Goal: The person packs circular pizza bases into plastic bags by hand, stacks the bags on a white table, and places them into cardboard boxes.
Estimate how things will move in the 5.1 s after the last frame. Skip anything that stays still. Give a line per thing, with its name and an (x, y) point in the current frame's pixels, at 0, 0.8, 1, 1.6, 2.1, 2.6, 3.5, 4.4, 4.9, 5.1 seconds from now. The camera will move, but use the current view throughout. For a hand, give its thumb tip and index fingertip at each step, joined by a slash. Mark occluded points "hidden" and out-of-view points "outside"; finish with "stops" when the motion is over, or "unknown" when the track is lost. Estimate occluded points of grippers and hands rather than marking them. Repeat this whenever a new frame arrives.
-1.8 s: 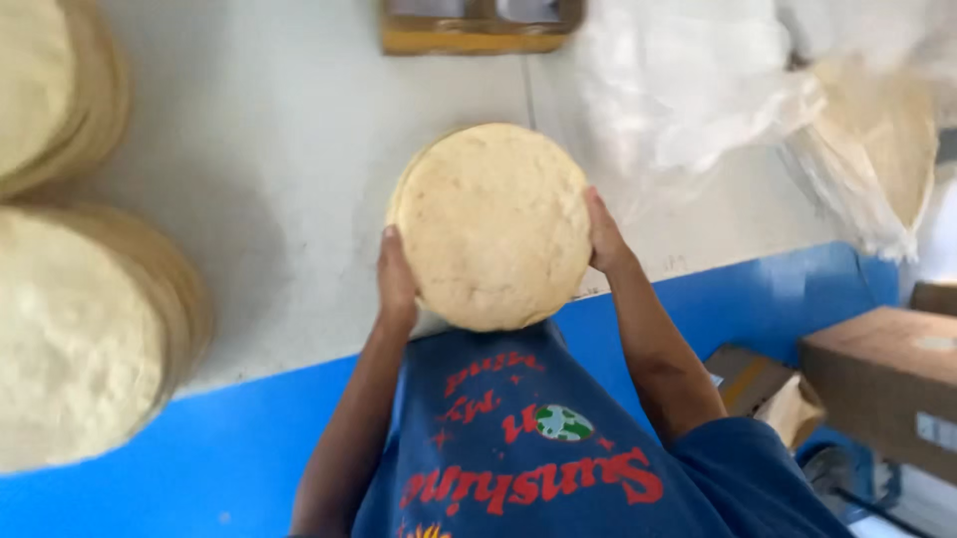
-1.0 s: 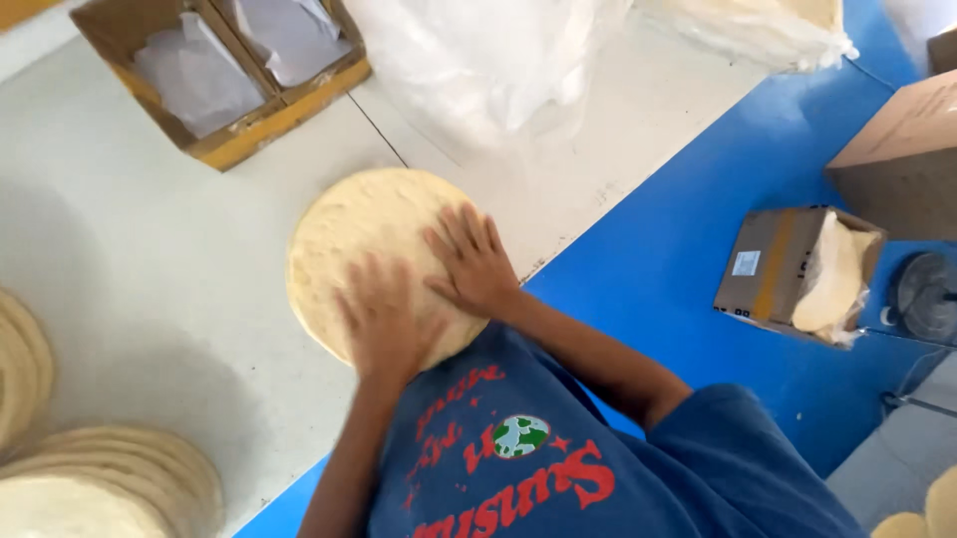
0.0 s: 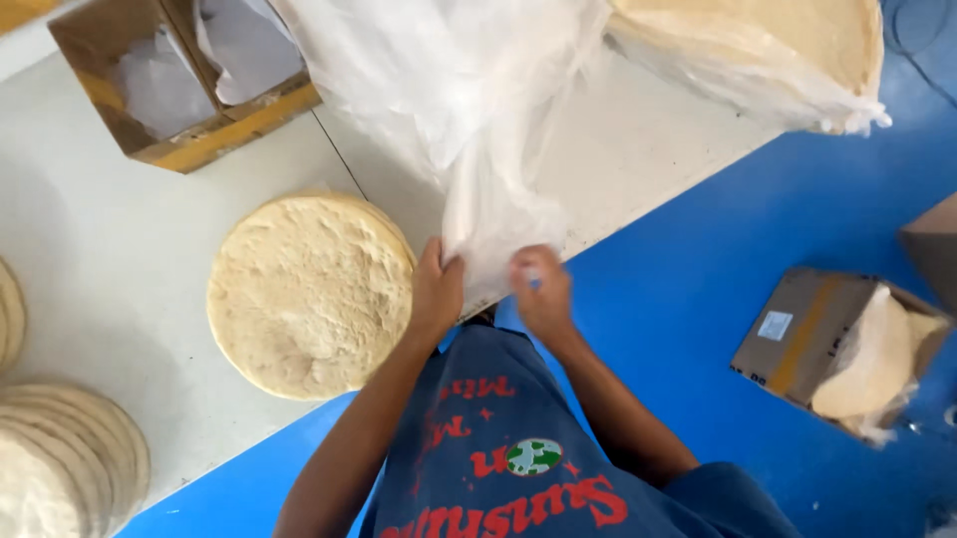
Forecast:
stack of pizza bases: (311, 294) (311, 294) (311, 294) (311, 294) (311, 294) (311, 294) (311, 294) (430, 275) (439, 292) (436, 298)
clear plastic bag: (490, 202) (341, 332) (252, 245) (359, 290) (256, 322) (361, 194) (320, 170) (284, 185) (268, 191) (311, 200)
left hand: (458, 257)/(455, 248) (180, 329)/(185, 317) (110, 405)/(63, 390) (294, 355)/(265, 354) (191, 345)/(180, 337) (311, 254)/(314, 251) (267, 226)/(294, 230) (312, 237)/(308, 213) (293, 227)/(297, 207) (331, 230)/(349, 229)
right hand: (513, 266)/(517, 264) (482, 235)/(473, 225) (454, 45)/(455, 30) (426, 255)/(382, 192) (450, 297)/(448, 282) (412, 179)/(406, 151) (409, 143)/(407, 137) (358, 195)/(378, 204) (355, 221)/(364, 215) (335, 243)/(362, 244)

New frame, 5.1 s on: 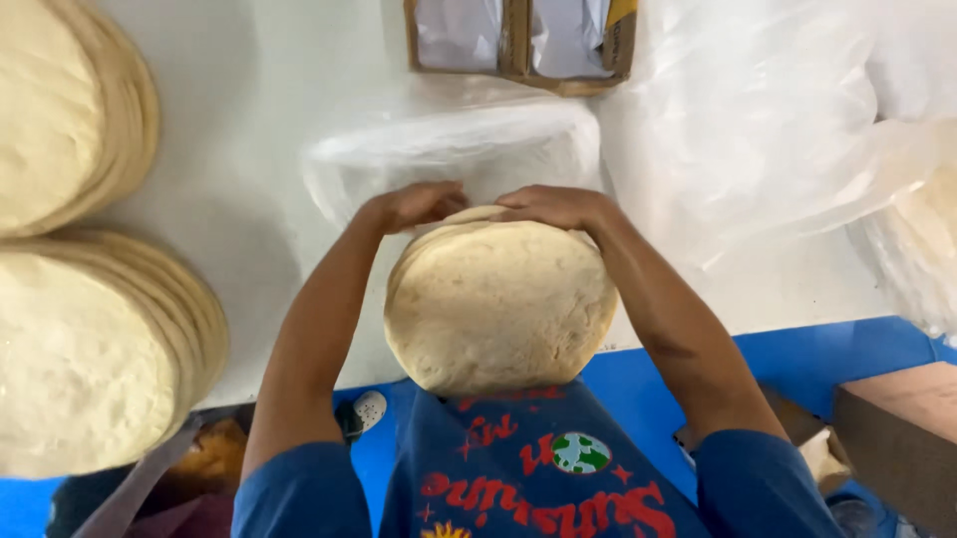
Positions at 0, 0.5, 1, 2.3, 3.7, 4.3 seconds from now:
stack of pizza bases: (501, 302) (504, 303) (482, 286) stops
clear plastic bag: (452, 152) (462, 193) (468, 173) (470, 336) (478, 308) (462, 302)
left hand: (459, 193)/(463, 198) (465, 205)/(481, 221) (386, 207)/(365, 174) (381, 469)/(385, 461) (379, 367)/(392, 371) (410, 370)/(403, 362)
right hand: (492, 220)/(496, 229) (534, 191)/(535, 203) (564, 205)/(574, 168) (594, 439)/(604, 425) (619, 371)/(593, 370) (527, 373)/(522, 374)

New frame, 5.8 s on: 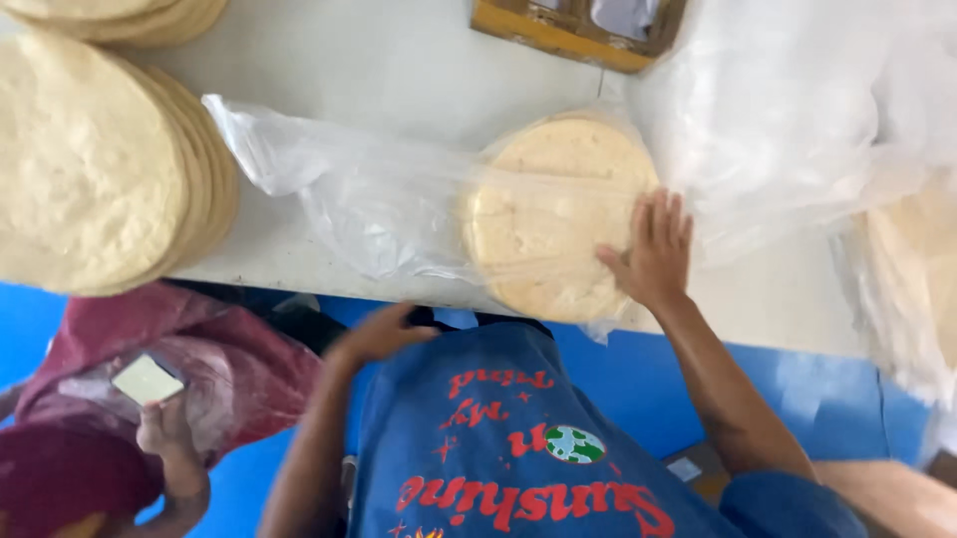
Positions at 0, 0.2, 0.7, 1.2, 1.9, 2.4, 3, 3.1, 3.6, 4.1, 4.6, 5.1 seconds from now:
stack of pizza bases: (562, 218) (548, 227) (546, 234) (511, 220) (476, 200) (459, 185) (460, 189) (470, 207) (482, 229) (503, 260) (466, 276) (441, 270)
clear plastic bag: (471, 209) (449, 213) (463, 221) (465, 199) (439, 188) (424, 195) (451, 157) (467, 173) (461, 194) (483, 242) (481, 252) (461, 259)
left hand: (431, 334)/(424, 300) (500, 292)/(493, 290) (483, 237)/(468, 227) (481, 203)/(461, 199) (252, 94)/(267, 83) (417, 151)/(419, 132) (411, 162)/(396, 143) (410, 161)/(405, 156) (380, 216)/(340, 170) (397, 214)/(394, 213) (415, 226)/(413, 233) (398, 233)/(393, 231)
right hand: (604, 251)/(650, 198) (475, 212)/(493, 162) (592, 163)/(590, 134) (511, 158)/(531, 133) (387, 201)/(415, 189) (295, 207)/(288, 177) (381, 178)/(376, 171) (419, 106)/(432, 116) (385, 92)/(388, 95) (420, 194)/(421, 186) (385, 265)/(394, 261) (398, 236)/(400, 217)

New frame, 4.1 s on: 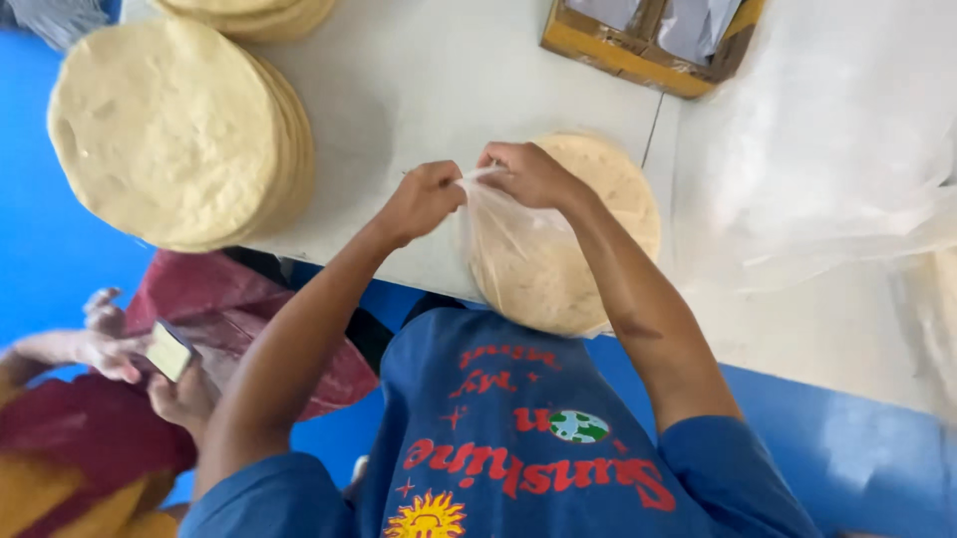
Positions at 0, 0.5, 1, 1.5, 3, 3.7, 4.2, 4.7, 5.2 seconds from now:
stack of pizza bases: (564, 235) (562, 244) (549, 242) (549, 233) (528, 232) (455, 55) (465, 151) (652, 292) (772, 353)
clear plastic bag: (538, 232) (544, 241) (526, 248) (532, 230) (494, 229) (418, 92) (476, 194) (688, 322) (791, 366)
left hand: (461, 196)/(458, 196) (475, 212)/(472, 218) (458, 217)/(455, 213) (441, 192)/(445, 183) (371, 228)/(394, 224) (323, 214)/(354, 208) (360, 163)/(404, 149) (575, 255)/(539, 235) (733, 296)/(710, 289)
right hand: (484, 179)/(485, 174) (445, 242)/(453, 239) (459, 217)/(463, 200) (456, 194)/(467, 187) (407, 193)/(413, 184) (333, 194)/(340, 188) (570, 320)/(563, 325) (956, 464)/(906, 444) (766, 430)/(767, 455)

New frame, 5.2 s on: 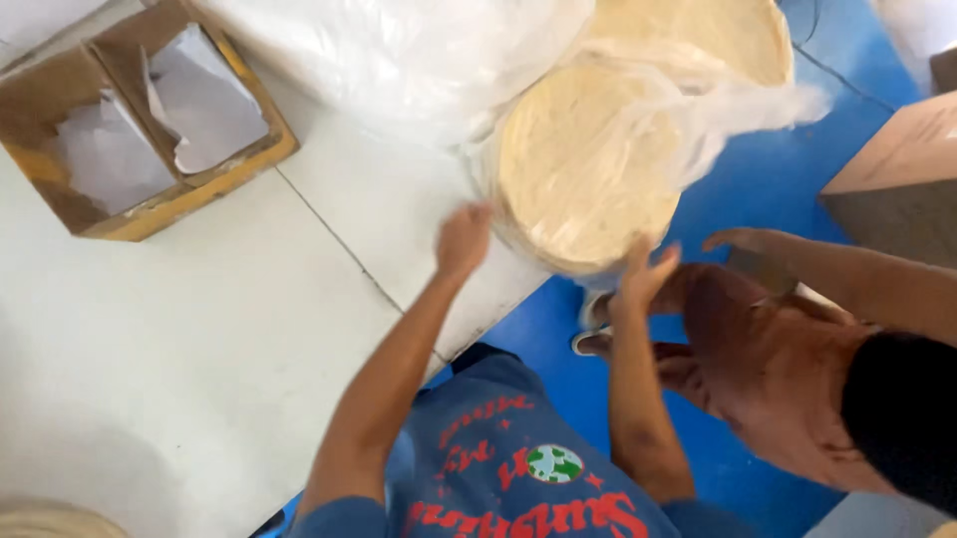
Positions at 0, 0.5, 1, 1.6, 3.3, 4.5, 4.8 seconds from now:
stack of pizza bases: (588, 167) (564, 98) stops
clear plastic bag: (613, 152) (586, 82) stops
round pizza base: hidden hidden hidden hidden outside (201, 245) (279, 272)
left hand: (488, 204)/(479, 210) (343, 127)/(337, 132) (342, 277)/(315, 262) (266, 421)/(255, 414) (140, 406)/(114, 395) outside (298, 377)/(279, 351)
right hand: (644, 237)/(675, 242) (643, 186)/(661, 181) (409, 106)/(397, 67) (402, 209)/(399, 164) (174, 182)/(177, 174) (132, 117)/(143, 110) (79, 47)/(93, 38)

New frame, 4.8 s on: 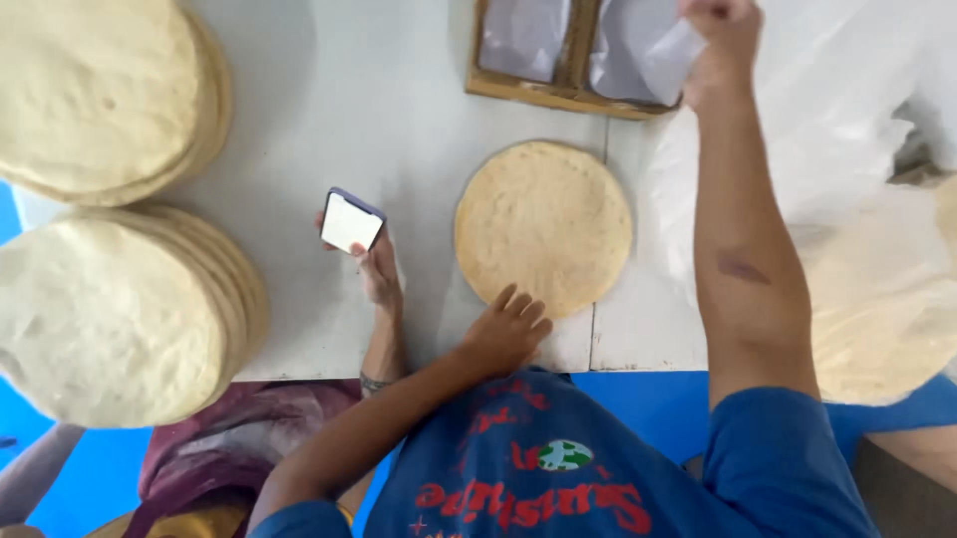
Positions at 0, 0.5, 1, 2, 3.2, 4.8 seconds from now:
round pizza base: (543, 229) (543, 229) (543, 229) (539, 248) (507, 262) (568, 256)
white paper separator sheet: (665, 52) (557, 157) (526, 233) (536, 239) (495, 256) (565, 248)
round pizza base: (87, 82) (87, 82) (87, 82) (87, 82) (87, 82) (270, 50)
left hand: (536, 360)/(544, 330) (516, 348)/(510, 327) (465, 331)/(458, 319) (432, 346)/(424, 340) (386, 388)/(374, 390) (248, 11)/(245, 27)
right hand: (676, 17)/(692, 22) (544, 207)/(548, 195) (505, 237)/(526, 208) (544, 217)/(577, 174) (500, 232)/(523, 186) (734, 20)/(737, 24)

